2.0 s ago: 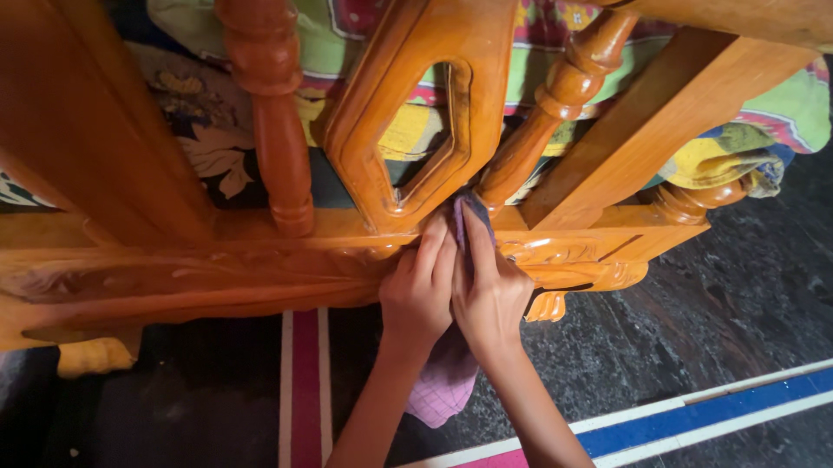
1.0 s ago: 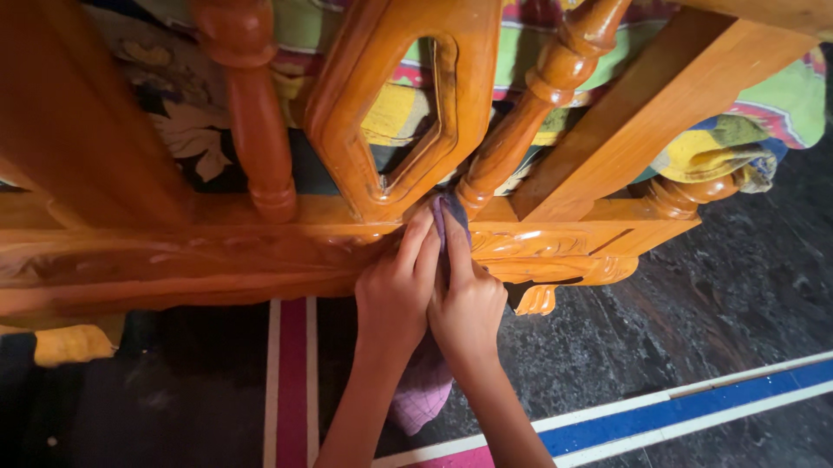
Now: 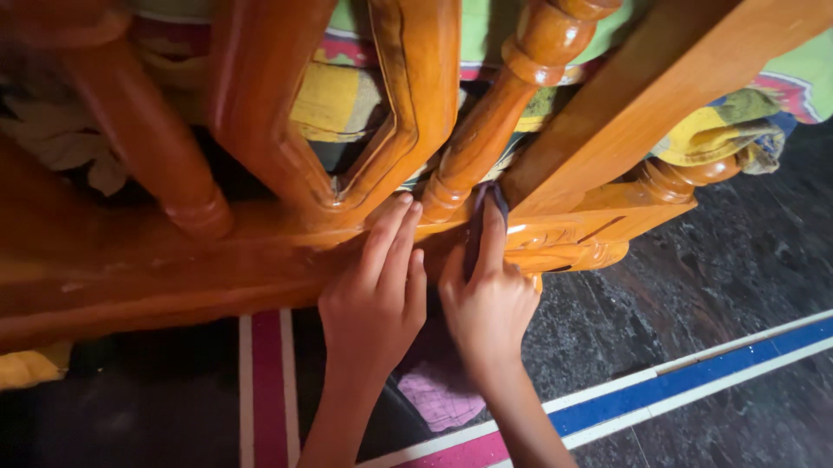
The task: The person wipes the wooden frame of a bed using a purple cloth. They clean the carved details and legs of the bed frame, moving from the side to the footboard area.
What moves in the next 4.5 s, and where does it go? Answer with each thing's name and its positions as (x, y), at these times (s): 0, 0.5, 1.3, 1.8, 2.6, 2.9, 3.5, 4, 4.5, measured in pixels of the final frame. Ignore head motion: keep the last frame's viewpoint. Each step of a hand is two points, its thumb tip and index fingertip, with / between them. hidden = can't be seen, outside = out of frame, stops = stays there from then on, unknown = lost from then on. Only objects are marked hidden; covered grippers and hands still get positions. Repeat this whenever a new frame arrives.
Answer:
purple cloth: (433, 367) (437, 363) (475, 417) (469, 375) (470, 351) (466, 340) (468, 331) (451, 362) (440, 365)
left hand: (414, 250)/(414, 204) (419, 247)/(417, 205) (521, 94)/(528, 61) (518, 81)/(416, 4) (517, 79)/outside (523, 80)/outside (516, 76)/outside (521, 80)/(423, 4) (515, 84)/(421, 0)
right hand: (462, 242)/(495, 188) (466, 242)/(499, 190) (575, 123)/(659, 51) (565, 8)/outside outside outside outside (577, 29)/(634, 7) (523, 78)/(617, 53)

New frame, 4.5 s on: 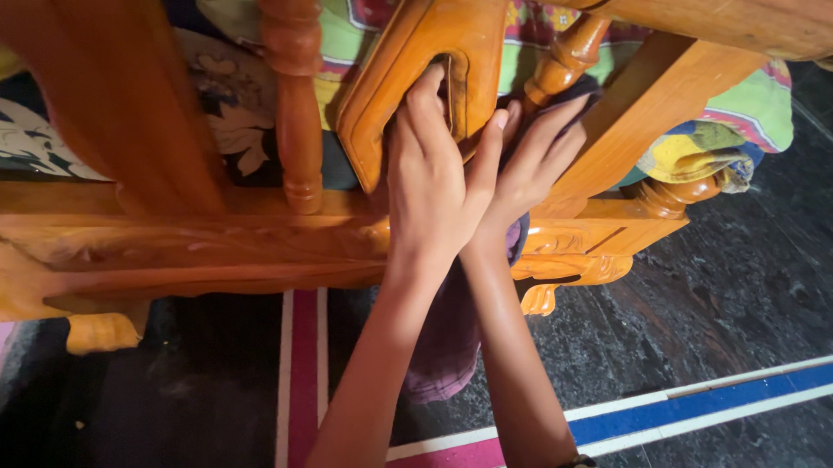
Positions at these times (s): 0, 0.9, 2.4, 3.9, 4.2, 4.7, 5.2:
purple cloth: (449, 325) (434, 334) (404, 329) (438, 317) (431, 320) (437, 330) (541, 303)
left hand: (499, 117)/(439, 68) (495, 122)/(435, 68) (495, 158)/(443, 70) (476, 156)/(438, 81) (470, 148)/(436, 78) (477, 133)/(438, 82) (493, 134)/(453, 87)
right hand: (511, 113)/(575, 97) (430, 216)/(476, 187) (431, 256)/(448, 248) (489, 253)/(518, 205) (483, 233)/(506, 187) (482, 263)/(503, 221) (637, 269)/(675, 248)

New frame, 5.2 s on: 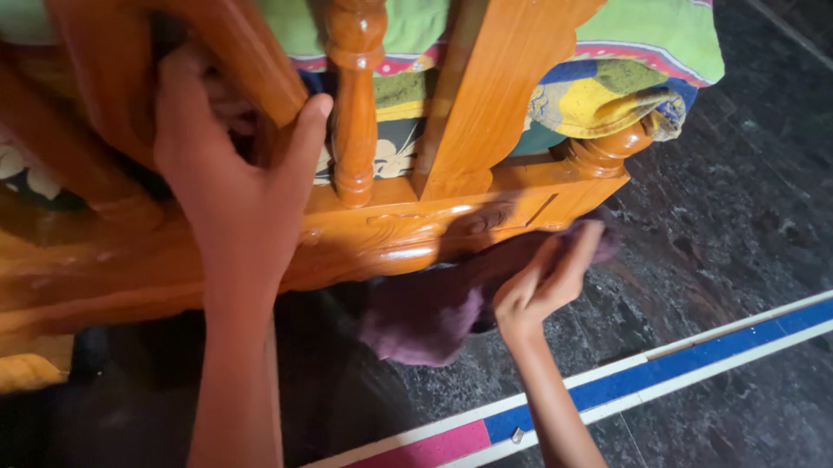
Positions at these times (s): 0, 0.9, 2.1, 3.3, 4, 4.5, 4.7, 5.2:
purple cloth: (449, 296) (474, 282) (456, 309) (455, 315) (413, 336) (397, 352) (379, 381) (412, 328)
left hand: (320, 112)/(230, 59) (302, 129)/(233, 77) (300, 127)/(205, 83) (235, 222)/(221, 174) (366, 118)/(295, 54) (324, 73)/(297, 14) (328, 79)/(302, 24) (328, 74)/(295, 21)
right hand: (553, 245)/(587, 217) (529, 204)/(551, 174) (533, 227)/(541, 184) (521, 223)/(543, 170) (453, 231)/(492, 192) (427, 249)/(474, 211) (371, 287)/(394, 266) (461, 252)/(489, 211)

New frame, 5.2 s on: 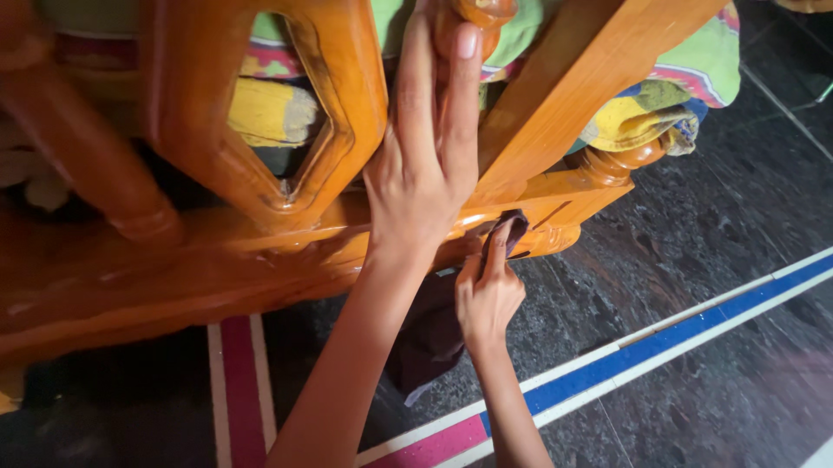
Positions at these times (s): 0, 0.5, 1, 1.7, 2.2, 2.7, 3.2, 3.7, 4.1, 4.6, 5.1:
purple cloth: (433, 325) (412, 350) (423, 345) (429, 329) (397, 344) (425, 322) (442, 325) (457, 318) (476, 301) (424, 332) (460, 294)
left hand: (431, 83)/(452, 39) (433, 87)/(460, 40) (442, 88)/(468, 46) (443, 107)/(501, 68) (482, 115)/(435, 52) (486, 106)/(423, 43) (488, 107)/(418, 43) (484, 113)/(413, 51) (486, 108)/(413, 51) (485, 114)/(420, 46) (478, 107)/(410, 39)
right hand: (479, 252)/(510, 213) (438, 283)/(463, 235) (461, 291)/(478, 249) (482, 282)/(504, 241) (418, 289)/(425, 255) (476, 267)/(485, 238) (501, 266)/(533, 230) (529, 254)/(527, 242) (556, 248)/(572, 216) (383, 268)/(410, 216) (558, 195)/(614, 171)

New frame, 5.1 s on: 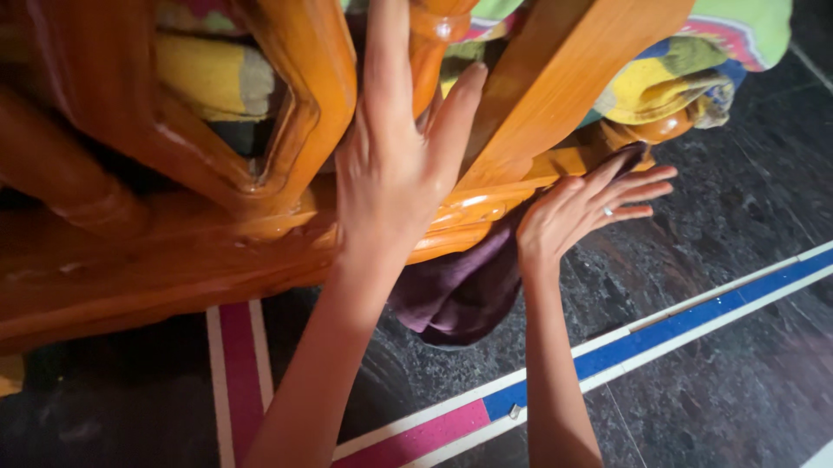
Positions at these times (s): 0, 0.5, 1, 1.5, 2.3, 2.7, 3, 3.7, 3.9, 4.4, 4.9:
purple cloth: (466, 283) (500, 300) (434, 319) (448, 332) (440, 298) (392, 347) (424, 302) (450, 299) (471, 290) (502, 281) (472, 297)
left hand: (476, 78)/outside (481, 90)/(390, 5) (477, 101)/(394, 9) (468, 116)/(402, 30) (468, 110)/(395, 20) (457, 114)/(385, 27) (448, 120)/(383, 29) (409, 121)/(476, 72) (472, 198)/(497, 172) (530, 212)/(548, 166) (532, 228)/(553, 174)
right hand: (573, 179)/(637, 152) (464, 251)/(516, 222) (297, 341)/(321, 287) (385, 314)/(386, 288) (462, 276)/(507, 231) (394, 289)/(435, 247) (448, 272)/(504, 231) (500, 256)/(535, 224) (549, 244)/(554, 213) (563, 213)/(611, 197) (503, 239)/(545, 207)

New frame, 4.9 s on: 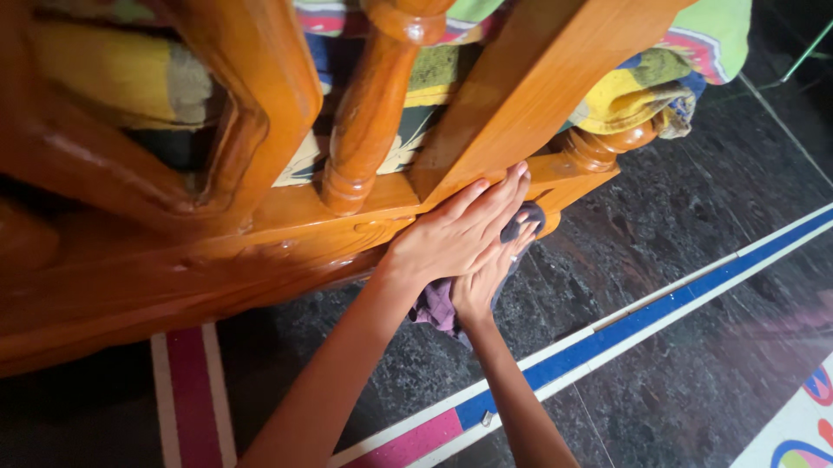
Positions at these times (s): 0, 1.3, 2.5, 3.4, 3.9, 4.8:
purple cloth: (440, 302) (482, 285) (517, 267) (505, 280) (530, 230) (490, 296)
left hand: (499, 231)/(520, 176) (500, 214)/(503, 181) (516, 221)/(513, 177) (516, 219)/(526, 186) (532, 245)/(516, 182) (530, 234)/(516, 180)
right hand: (470, 241)/(511, 209) (546, 154)/(536, 161) (489, 218)/(522, 189) (460, 222)/(507, 198) (551, 220)/(567, 202) (568, 205)/(586, 185)

